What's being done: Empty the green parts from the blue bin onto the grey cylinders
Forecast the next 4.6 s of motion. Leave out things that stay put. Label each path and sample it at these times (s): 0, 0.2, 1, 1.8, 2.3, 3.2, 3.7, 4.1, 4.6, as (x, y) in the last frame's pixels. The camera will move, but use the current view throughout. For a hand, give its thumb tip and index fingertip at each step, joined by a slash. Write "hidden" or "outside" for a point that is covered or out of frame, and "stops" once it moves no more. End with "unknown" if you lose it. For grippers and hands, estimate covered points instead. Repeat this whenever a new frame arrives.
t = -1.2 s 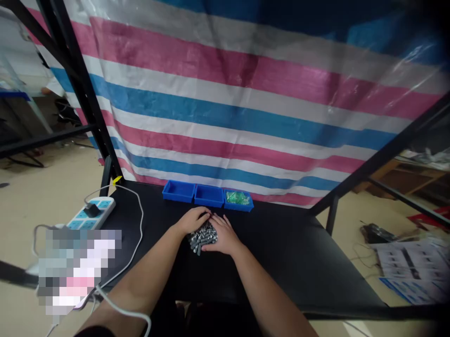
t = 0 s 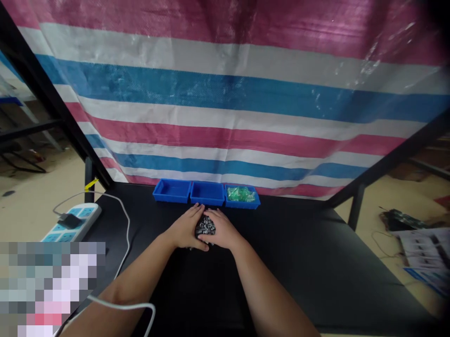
blue plastic bin: (242, 198) (242, 198) (242, 198) (242, 198) (242, 198) (242, 198) (242, 198) (244, 197) (212, 209)
pile of green plastic parts: (241, 195) (241, 195) (241, 195) (241, 195) (241, 195) (241, 195) (241, 195) (243, 193) (211, 208)
left hand: (205, 252)/(206, 207) (207, 245)/(210, 210) (191, 204)/(195, 192) (187, 207)/(191, 200) (198, 224)/(196, 212) (202, 227)/(205, 222) (201, 224)/(204, 222) (194, 213)/(199, 211) (202, 215)/(198, 197)
right hand: (200, 239)/(201, 213) (202, 234)/(203, 214) (230, 209)/(232, 200) (228, 211)/(228, 206) (221, 219)/(215, 212) (212, 226)/(208, 222) (237, 207)/(238, 200) (243, 204)/(248, 200) (221, 220)/(226, 207)

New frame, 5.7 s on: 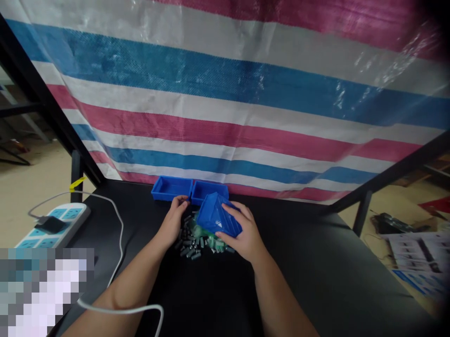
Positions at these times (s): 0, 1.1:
blue plastic bin: (219, 217) (252, 199)
right hand: (222, 231)/(227, 204) (255, 207)/(270, 198)

